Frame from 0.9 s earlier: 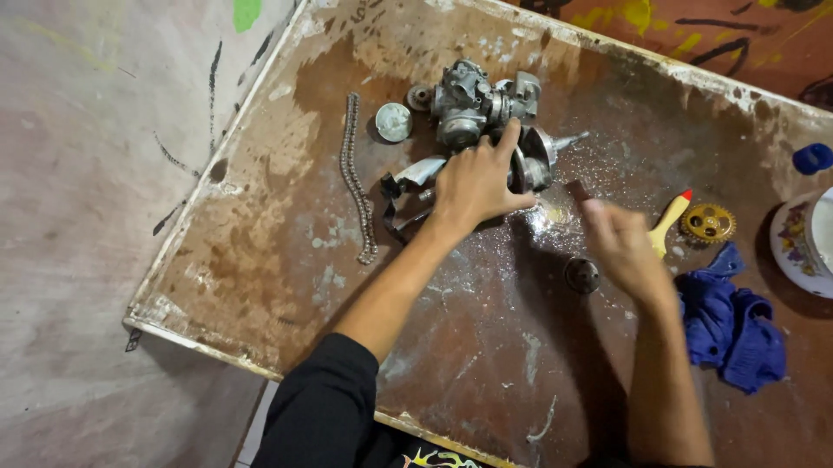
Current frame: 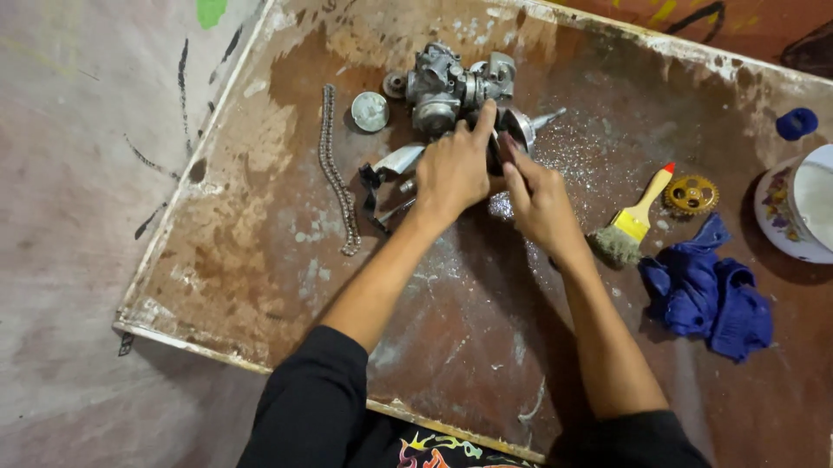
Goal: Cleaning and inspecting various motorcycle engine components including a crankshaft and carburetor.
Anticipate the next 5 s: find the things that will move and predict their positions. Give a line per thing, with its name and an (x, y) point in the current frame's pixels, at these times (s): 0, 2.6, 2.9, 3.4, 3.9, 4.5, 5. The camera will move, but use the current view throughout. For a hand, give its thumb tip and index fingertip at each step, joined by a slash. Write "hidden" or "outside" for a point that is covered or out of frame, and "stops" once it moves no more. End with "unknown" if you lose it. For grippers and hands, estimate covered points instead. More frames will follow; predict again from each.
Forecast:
piece of brown sandpaper: (505, 147) hidden (575, 173) (510, 141) (504, 147) (510, 147) (511, 142)
left hand: (478, 175)/(484, 102) (511, 187)/(476, 110) (514, 186)/(479, 106) (478, 174)/(482, 106) (502, 175)/(481, 100) (499, 177)/(485, 102) (476, 166)/(481, 103)

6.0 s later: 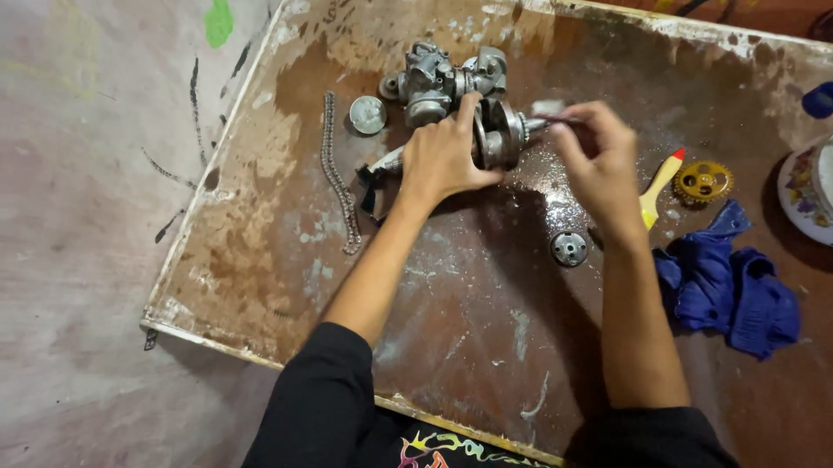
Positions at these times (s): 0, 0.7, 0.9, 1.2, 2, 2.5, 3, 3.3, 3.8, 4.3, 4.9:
piece of brown sandpaper: (551, 113) (681, 77) (705, 77) (673, 75) (500, 114) (479, 129) (475, 142) (478, 137) (484, 128) (489, 114) (483, 106)
left hand: (499, 172)/(471, 97) (496, 140)/(465, 104) (499, 151)/(492, 137) (493, 164)/(499, 153) (488, 172)/(453, 111) (494, 166)/(457, 111) (472, 152)/(452, 103) (456, 144)/(456, 103) (480, 152)/(455, 104) (500, 153)/(452, 104) (453, 131)/(455, 109)
right hand: (553, 128)/(555, 124) (687, 95)/(684, 97) (715, 88)/(714, 91) (682, 91)/(684, 94) (513, 137)/(513, 129) (502, 160)/(486, 132) (490, 169)/(481, 130) (494, 158)/(484, 126) (511, 160)/(498, 132) (498, 138)/(496, 125) (492, 117)/(483, 121)

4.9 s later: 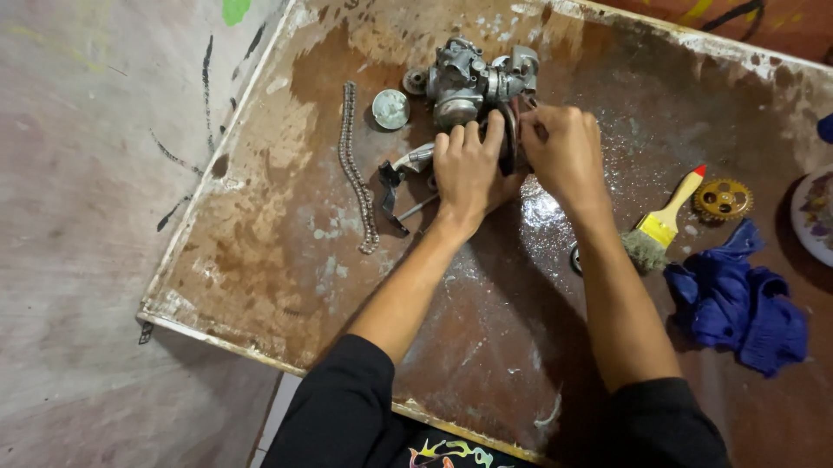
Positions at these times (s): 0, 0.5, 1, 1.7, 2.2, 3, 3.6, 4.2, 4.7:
piece of brown sandpaper: (523, 110) (527, 114) (526, 115) (527, 123) (523, 134) (532, 125) (531, 118) (532, 142) (533, 117)
right hand: (531, 123)/(520, 126) (529, 129)/(527, 143) (522, 130)/(525, 146) (533, 139)/(525, 156) (508, 170)/(520, 133) (542, 151)/(529, 135) (537, 145)/(525, 119) (537, 163)/(521, 127) (551, 151)/(538, 118)

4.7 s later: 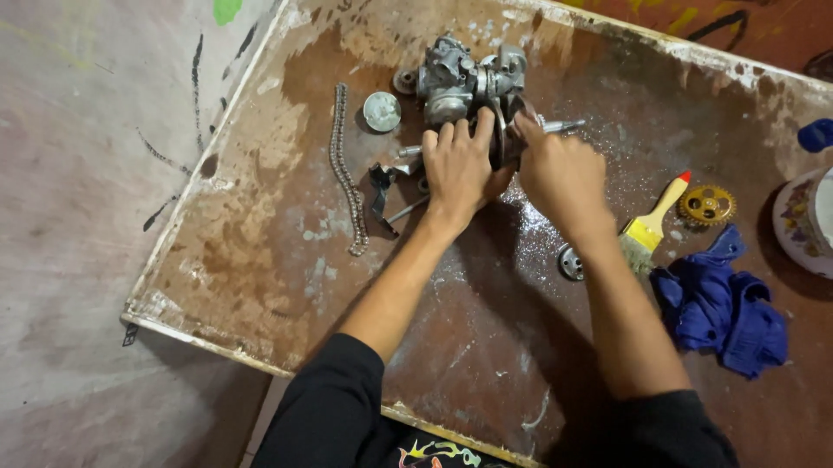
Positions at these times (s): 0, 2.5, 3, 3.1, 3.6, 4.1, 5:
metal crankshaft: (501, 137) (513, 135) (512, 142) (510, 141) (505, 144) (509, 155) (508, 160)
piece of brown sandpaper: (521, 116) hidden hidden hidden hidden hidden (525, 169)
left hand: (476, 141)/(482, 107) (527, 152)/(483, 108) (530, 156)/(484, 115) (529, 156)/(482, 115) (524, 161)/(478, 117) (527, 157)/(477, 122) (523, 157)/(486, 124)

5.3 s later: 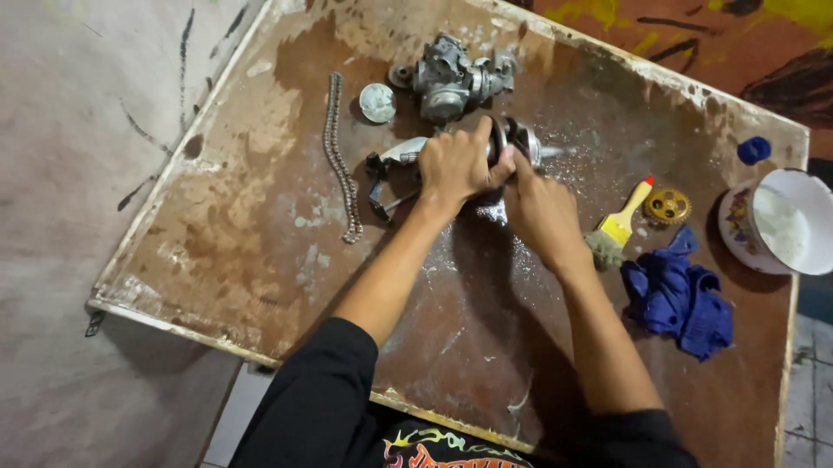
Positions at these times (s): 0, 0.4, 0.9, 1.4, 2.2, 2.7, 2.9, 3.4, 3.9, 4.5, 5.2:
metal crankshaft: (501, 148) (497, 150) (501, 154) (500, 155) (497, 149) (493, 162) (502, 155) (500, 166) (505, 167) (494, 150) (495, 148)
piece of brown sandpaper: (515, 147) (516, 122) (520, 117) (508, 118) (506, 115) (492, 134) (512, 116) (506, 134) (515, 133) hidden hidden
left hand: (515, 149)/(477, 135) (509, 145)/(473, 137) (516, 152)/(477, 141) (513, 155)/(479, 135) (509, 156)/(483, 134) (501, 160)/(462, 147) (512, 161)/(477, 135) (514, 174)/(479, 137) (524, 185)/(472, 161) (516, 180)/(475, 124) (472, 163)/(483, 116)
right hand: (516, 182)/(511, 152) (536, 135)/(530, 112) (532, 122)/(521, 119) (525, 123)/(513, 115) (518, 124)/(505, 112) (518, 124)/(497, 123) (532, 110)/(510, 119) (527, 130)/(506, 125) (528, 134)/(518, 142) (531, 137)/(513, 121) (507, 181)/(517, 138)

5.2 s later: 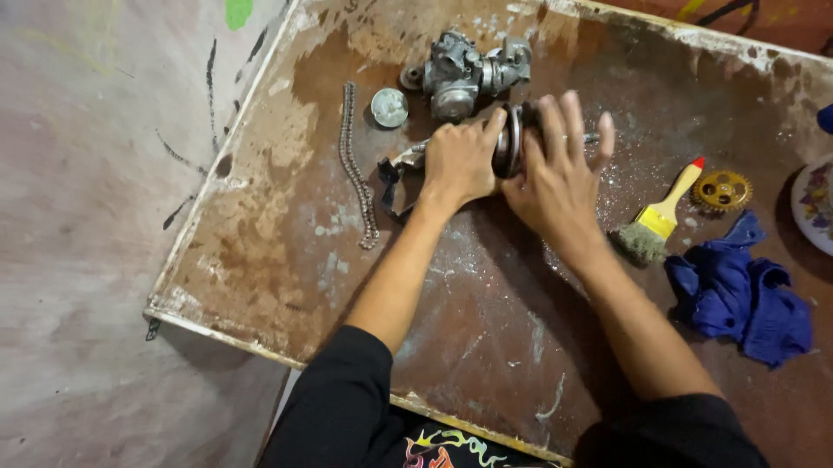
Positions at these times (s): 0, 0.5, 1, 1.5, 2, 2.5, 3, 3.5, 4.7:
metal crankshaft: (510, 142) (512, 139) (506, 139) (509, 143) (512, 141) (513, 139) (507, 130) (509, 133) (519, 124)
left hand: (487, 159)/(495, 109) (509, 184)/(493, 110) (488, 151)/(489, 106) (479, 138)/(490, 112) (486, 142)/(492, 111) (521, 176)/(483, 104) (515, 170)/(475, 107) (521, 169)/(482, 104) (535, 166)/(511, 78)
right hand: (522, 177)/(530, 130) (542, 164)/(524, 147) (535, 153)/(529, 169) (537, 159)/(525, 157) (534, 159)/(528, 156) (531, 182)/(529, 139) (529, 174)/(523, 137) (544, 154)/(527, 129) unknown

